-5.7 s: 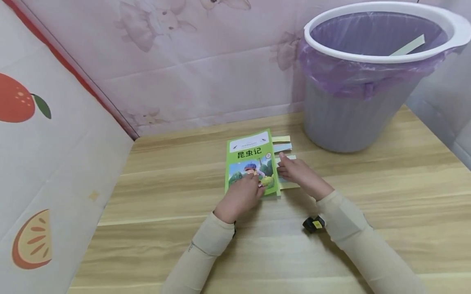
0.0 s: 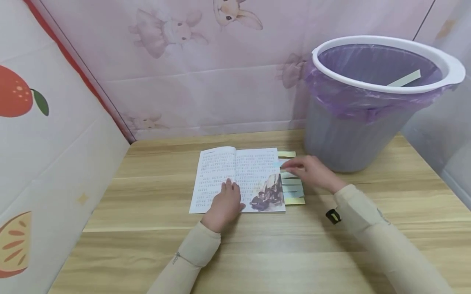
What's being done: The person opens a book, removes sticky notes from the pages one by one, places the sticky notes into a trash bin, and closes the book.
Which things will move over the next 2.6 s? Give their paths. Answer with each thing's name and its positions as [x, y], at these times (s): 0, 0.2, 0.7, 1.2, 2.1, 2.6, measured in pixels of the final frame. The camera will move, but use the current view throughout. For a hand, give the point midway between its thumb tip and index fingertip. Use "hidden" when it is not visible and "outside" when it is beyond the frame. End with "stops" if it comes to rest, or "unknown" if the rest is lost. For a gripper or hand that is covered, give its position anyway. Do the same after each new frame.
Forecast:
light blue sticky strip: [283, 164] [282, 163] hidden hidden hidden [363, 59]
right hand: [280, 170] [283, 166] [278, 166] [277, 164] [274, 154] [349, 74]

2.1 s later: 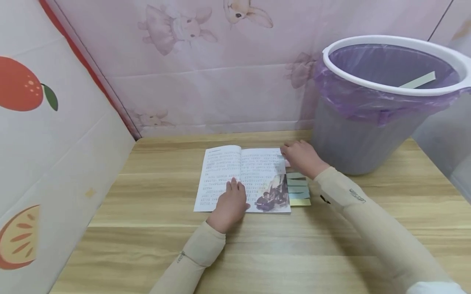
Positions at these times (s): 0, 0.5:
right hand: [280, 154] [364, 74]

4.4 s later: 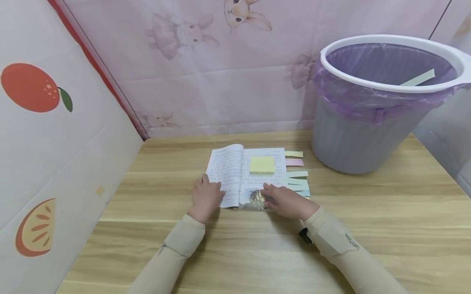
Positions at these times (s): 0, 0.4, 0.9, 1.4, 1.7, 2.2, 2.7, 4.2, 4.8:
yellow square sticky note: [262, 164] [262, 164] [262, 164] [253, 163] [256, 160] [259, 154] [263, 147] hidden hidden
left hand: [218, 189] [228, 191] [233, 190] stops
right hand: [259, 197] [259, 198] [264, 196] [258, 166] [262, 161] [267, 155] [271, 148] unknown

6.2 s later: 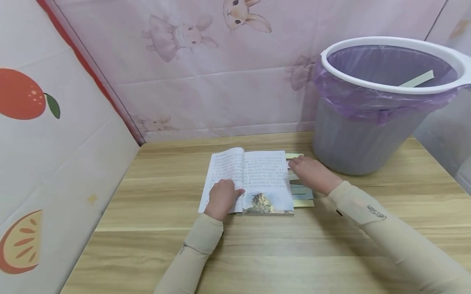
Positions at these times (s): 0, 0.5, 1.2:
pale green sticky strip: hidden [319, 106] [393, 55]
right hand: [291, 169] [331, 106] [409, 53]

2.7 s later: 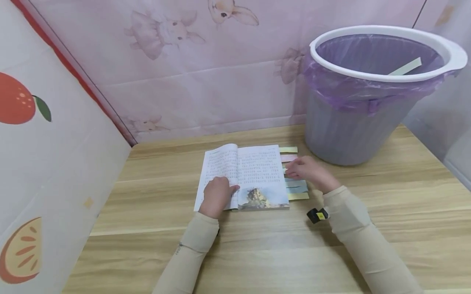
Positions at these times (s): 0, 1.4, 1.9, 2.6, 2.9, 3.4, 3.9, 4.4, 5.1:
green square sticky note: hidden hidden hidden [261, 186] [261, 186] [260, 185] [256, 179] [259, 174] [267, 165]
left hand: [230, 191] [231, 190] [229, 195] [231, 205] [231, 197] [234, 199] stops
right hand: [284, 167] [281, 183] [271, 181] [225, 206] [226, 211] [269, 192] [260, 182] [267, 175] [279, 167]

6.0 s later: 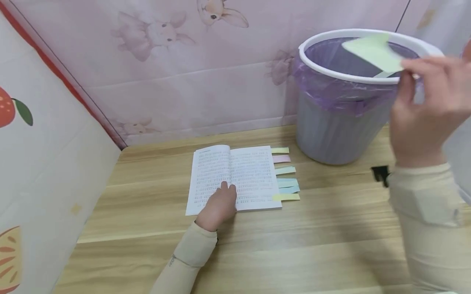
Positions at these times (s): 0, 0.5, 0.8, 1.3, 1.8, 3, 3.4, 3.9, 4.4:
green square sticky note: [375, 52] [378, 64] hidden hidden hidden hidden hidden hidden hidden
yellow sticky strip: [286, 197] [286, 197] [286, 197] [286, 197] [277, 198] [276, 194] [276, 193] [281, 143] [368, 63]
right hand: [390, 74] [396, 56] [386, 63] [285, 189] [280, 196] [279, 191] [277, 191] [290, 142] [374, 53]

